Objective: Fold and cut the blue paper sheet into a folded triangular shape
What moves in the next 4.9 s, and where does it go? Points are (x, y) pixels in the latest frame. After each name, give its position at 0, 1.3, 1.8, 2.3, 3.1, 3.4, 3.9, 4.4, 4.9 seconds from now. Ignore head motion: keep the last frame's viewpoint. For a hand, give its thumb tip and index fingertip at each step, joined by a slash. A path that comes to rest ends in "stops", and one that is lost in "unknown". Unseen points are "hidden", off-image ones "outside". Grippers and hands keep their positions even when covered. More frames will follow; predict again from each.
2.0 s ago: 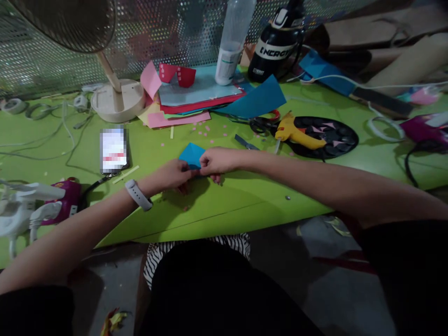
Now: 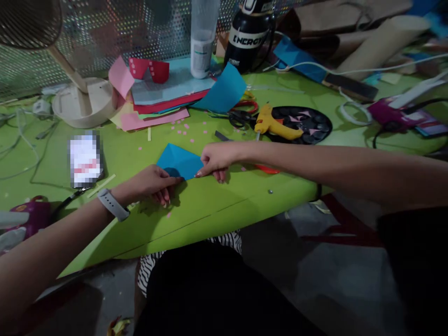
folded blue paper triangle: (178, 163) (162, 174) (163, 176) (157, 146) (154, 159) (152, 157) (145, 149) (133, 146) (144, 150)
black-handled scissors: (237, 118) (237, 118) (237, 118) (237, 118) (232, 118) (243, 121) (240, 151) (199, 162) (199, 167)
left hand: (187, 181)/(172, 196) (127, 204)/(110, 222) (152, 194)/(147, 214) (158, 158)/(159, 162) (144, 165)/(145, 165) (140, 163)/(142, 163) (133, 155)/(136, 156) (120, 149)/(121, 152) (129, 154)/(130, 156)
right hand: (192, 183)/(210, 174) (190, 181)/(200, 172) (185, 183)/(191, 177) (166, 181)/(171, 181) (235, 124)/(240, 124) (249, 122)/(251, 121) (242, 158)/(244, 153) (194, 174)/(204, 168) (197, 182)/(205, 174)

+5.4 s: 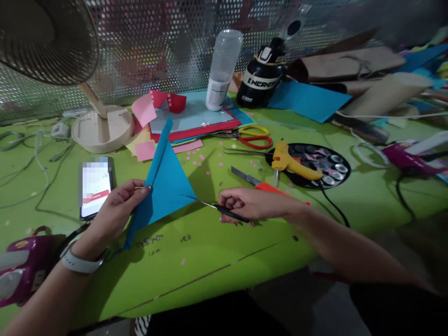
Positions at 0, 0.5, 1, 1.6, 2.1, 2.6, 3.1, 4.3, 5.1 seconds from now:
folded blue paper triangle: (165, 185) (166, 185) (166, 186) (167, 187) (167, 188) (167, 188) (168, 189) (172, 194) (178, 204)
black-handled scissors: (219, 207) (220, 210) (219, 210) (219, 211) (219, 211) (218, 211) (219, 211) (214, 215) (210, 221)
left hand: (150, 189)/(149, 188) (151, 190)/(150, 188) (152, 191)/(150, 189) (153, 192)/(151, 190) (154, 192)/(152, 191) (154, 192)/(152, 192) (154, 193)/(153, 194) (155, 197)/(154, 199) (163, 203)/(162, 207)
right hand: (218, 224)/(224, 214) (220, 224)/(227, 216) (221, 223)/(227, 215) (220, 222)/(227, 215) (220, 223)/(228, 216) (219, 224)/(227, 216) (220, 226)/(229, 216) (220, 231)/(229, 219) (216, 236)/(225, 224)

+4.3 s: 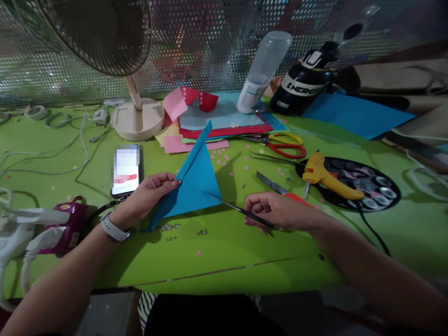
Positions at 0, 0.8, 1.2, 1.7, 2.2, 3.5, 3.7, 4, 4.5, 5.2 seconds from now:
folded blue paper triangle: (196, 185) (201, 194) (200, 193) (204, 196) (205, 197) (204, 198) (204, 198) (204, 198) (198, 190) (201, 200)
black-handled scissors: (240, 210) (235, 215) (234, 214) (232, 215) (232, 215) (232, 216) (232, 216) (232, 215) (273, 164) (281, 176)
left hand: (181, 184)/(178, 187) (188, 191)/(185, 195) (188, 192)/(186, 196) (190, 194)/(187, 198) (192, 196)/(189, 199) (194, 197)/(189, 200) (193, 196)/(189, 201) (193, 196)/(189, 200) (186, 189)/(183, 189) (189, 198)/(191, 189)
right hand: (242, 228)/(249, 220) (236, 232)/(244, 224) (232, 230)/(242, 224) (228, 231)/(240, 224) (227, 233)/(240, 224) (227, 232)/(240, 225) (228, 231)/(241, 225) (228, 231)/(240, 224) (270, 175)/(275, 171) (282, 169)/(288, 162)

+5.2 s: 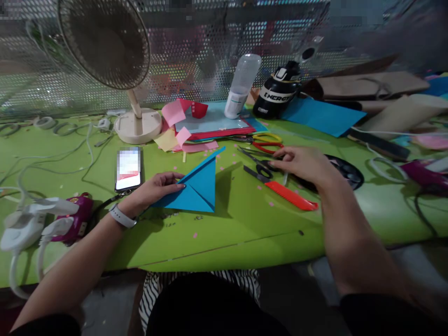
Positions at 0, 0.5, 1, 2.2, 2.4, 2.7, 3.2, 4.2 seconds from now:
folded blue paper triangle: (196, 189) (198, 203) (198, 203) (200, 202) (197, 202) (194, 205) (190, 206) (201, 209)
left hand: (185, 187)/(187, 181) (189, 197)/(194, 190) (190, 198)/(194, 195) (183, 214)/(193, 210) (185, 219)/(191, 213) (182, 207)/(187, 199) (180, 201)/(185, 200) (188, 218)/(190, 212)
right hand: (265, 162)/(270, 157) (216, 203)/(205, 202) (204, 196)/(204, 199) (212, 219)/(198, 201) (202, 213)/(198, 213) (193, 204)/(196, 206) (194, 207)/(194, 205) (194, 206)/(192, 204)

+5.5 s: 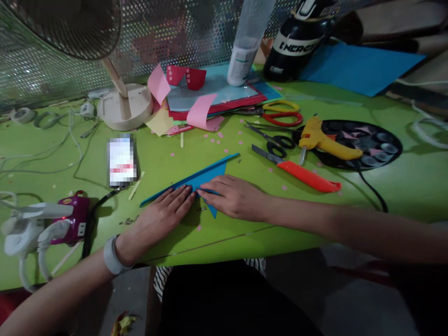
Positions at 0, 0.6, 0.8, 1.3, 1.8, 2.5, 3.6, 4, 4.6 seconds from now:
left hand: (181, 211)/(196, 196) (175, 204)/(193, 191) (174, 204)/(192, 191) (174, 204)/(192, 191) (182, 207)/(190, 191) (187, 216)/(192, 191) (186, 213)/(193, 193) (179, 217)/(186, 200) (187, 197)/(180, 205)

